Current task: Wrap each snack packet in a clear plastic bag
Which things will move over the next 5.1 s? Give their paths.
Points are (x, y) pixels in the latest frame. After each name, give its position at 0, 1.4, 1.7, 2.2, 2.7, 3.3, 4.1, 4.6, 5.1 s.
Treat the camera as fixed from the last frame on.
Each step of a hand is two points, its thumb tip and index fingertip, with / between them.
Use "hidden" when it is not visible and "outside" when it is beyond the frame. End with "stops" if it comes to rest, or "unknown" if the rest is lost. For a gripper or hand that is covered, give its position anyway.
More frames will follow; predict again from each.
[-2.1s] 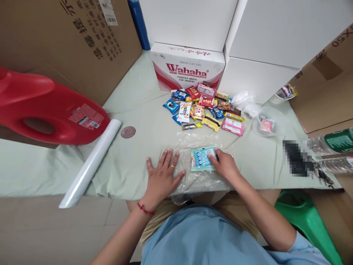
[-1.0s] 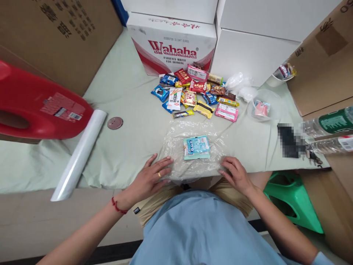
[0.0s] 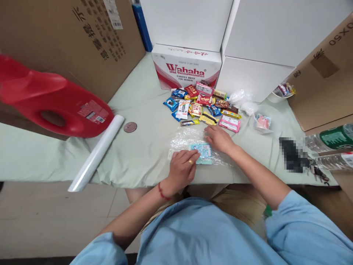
light teal snack packet: (201, 153) (200, 156) (200, 156) (196, 155) (191, 156) (194, 155) (192, 149) (203, 160) (237, 134)
clear plastic wrap sheet: (199, 146) (200, 158) (204, 158) (204, 158) (191, 156) (195, 155) (192, 149) (203, 159) (237, 133)
left hand: (193, 162)/(202, 156) (177, 146)/(173, 147) (187, 155)/(187, 156) (203, 170)/(204, 158) (199, 177)/(202, 167) (168, 168)/(171, 164) (177, 158)/(175, 150) (205, 159)/(200, 154) (162, 161)/(161, 154)
right hand: (208, 137)/(205, 131) (198, 167)/(188, 163) (197, 165)/(188, 163) (221, 161)/(223, 157) (190, 147)/(189, 148) (189, 162)/(188, 161) (196, 153)/(191, 154) (209, 155)/(208, 150) unknown

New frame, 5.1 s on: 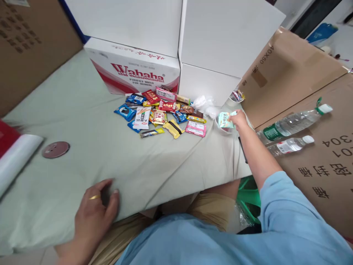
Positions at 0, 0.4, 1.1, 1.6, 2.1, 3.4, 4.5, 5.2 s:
light teal snack packet: (203, 140) (218, 124) (222, 125) stops
clear plastic wrap sheet: (203, 140) (218, 124) (222, 125) stops
clear plastic wrap sheet: (207, 105) (207, 105) (208, 106) (193, 154) (180, 170) (178, 173) (170, 169) (169, 163)
left hand: (116, 190)/(114, 181) (120, 194)/(125, 185) (117, 195)/(123, 189) (143, 190)/(147, 189) (166, 167)/(165, 171) unknown

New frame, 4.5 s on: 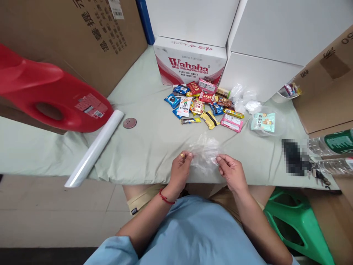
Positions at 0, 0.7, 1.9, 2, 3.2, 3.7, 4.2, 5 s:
clear plastic wrap sheet: (204, 154) (204, 149) (202, 152) (203, 151) (204, 153) (205, 155) (205, 154) (196, 160)
left hand: (193, 153)/(194, 159) (172, 144)/(176, 147) unknown
right hand: (216, 157)/(214, 159) (244, 155)/(243, 154) (192, 181)/(183, 174) (191, 181)/(182, 173) (179, 169)/(174, 165) (177, 175)/(175, 174) (177, 177)/(174, 177) (207, 103)/(206, 92)

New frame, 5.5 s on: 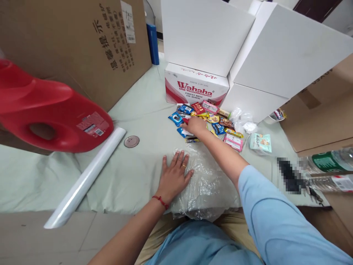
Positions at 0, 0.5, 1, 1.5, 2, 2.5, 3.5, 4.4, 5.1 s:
red snack packet: (187, 120) (203, 125) (234, 118) (205, 121) (198, 169) (199, 169) (197, 172) (201, 170) (201, 170)
white snack packet: (188, 129) (198, 130) (223, 128) stops
cream and red snack packet: (202, 126) (202, 126) (202, 126) (206, 128) (195, 171) (195, 170) (195, 173) (197, 175) (197, 175)
dark red snack packet: (199, 108) (199, 108) (199, 108) (199, 108) (199, 108) (199, 108) (199, 108) (199, 108) (210, 136)
right hand: (182, 125)/(190, 123) (198, 131)/(199, 130) (221, 119)/(223, 119) (205, 129)/(208, 124) (202, 178)/(195, 162) (202, 172)/(196, 165) (200, 178)/(196, 168) (209, 131)/(209, 129) (213, 134)/(212, 132)

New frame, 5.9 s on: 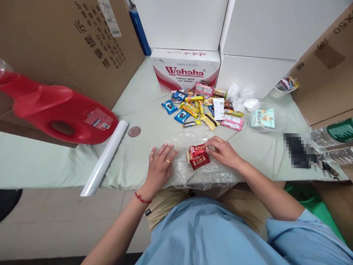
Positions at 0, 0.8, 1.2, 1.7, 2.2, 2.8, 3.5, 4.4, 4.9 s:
clear plastic wrap sheet: (202, 160) (194, 151) (189, 150) (199, 151) (201, 148) (192, 149) (191, 152) (196, 155) (197, 154)
left hand: (169, 161)/(178, 152) (171, 162)/(173, 166) (161, 155)/(162, 155) (210, 184)/(219, 179) (190, 150)/(194, 145) (163, 146)/(163, 150) (197, 169)/(203, 159) (194, 166)/(197, 154) (195, 164)/(196, 155)
right hand: (208, 150)/(204, 149) (215, 150)/(216, 153) (207, 145)/(207, 147) (207, 145)/(206, 147) (207, 145)/(205, 146) (207, 147)/(202, 143) (206, 147)/(203, 146) (195, 151)/(191, 153) (188, 141)/(184, 141)

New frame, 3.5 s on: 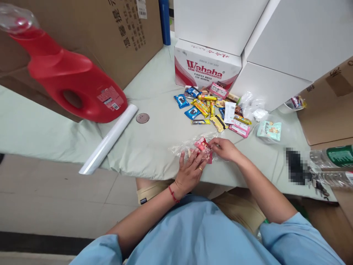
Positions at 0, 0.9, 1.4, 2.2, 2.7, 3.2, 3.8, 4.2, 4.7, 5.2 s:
clear plastic wrap sheet: (196, 149) (201, 153) (202, 152) (196, 155) (191, 157) (193, 157) (205, 154) (204, 155) (194, 149) (195, 147)
red snack packet: (202, 145) (203, 153) (204, 153) (199, 154) (199, 153) (198, 153) (200, 152) (200, 152) (194, 148) (195, 148)
dark red snack packet: (206, 155) (205, 158) (205, 158) (200, 158) (199, 158) (198, 158) (202, 157) (202, 156) (194, 150) (195, 150)
left hand: (200, 167)/(208, 158) (198, 163)/(204, 152) (199, 162)/(202, 153) (194, 162)/(198, 160) (169, 154)/(172, 152) (178, 156)/(178, 156) (199, 170)/(203, 157) (199, 169)/(204, 159) (191, 173)/(200, 160) (180, 163)/(181, 158)
right hand: (212, 146)/(209, 146) (202, 149)/(197, 150) (196, 138)/(191, 137) (202, 163)/(193, 158) (201, 163)/(190, 162) (199, 163)/(190, 163) (219, 158)/(214, 154) (212, 153)/(209, 154) (194, 156)/(191, 150) (200, 156)/(195, 148)

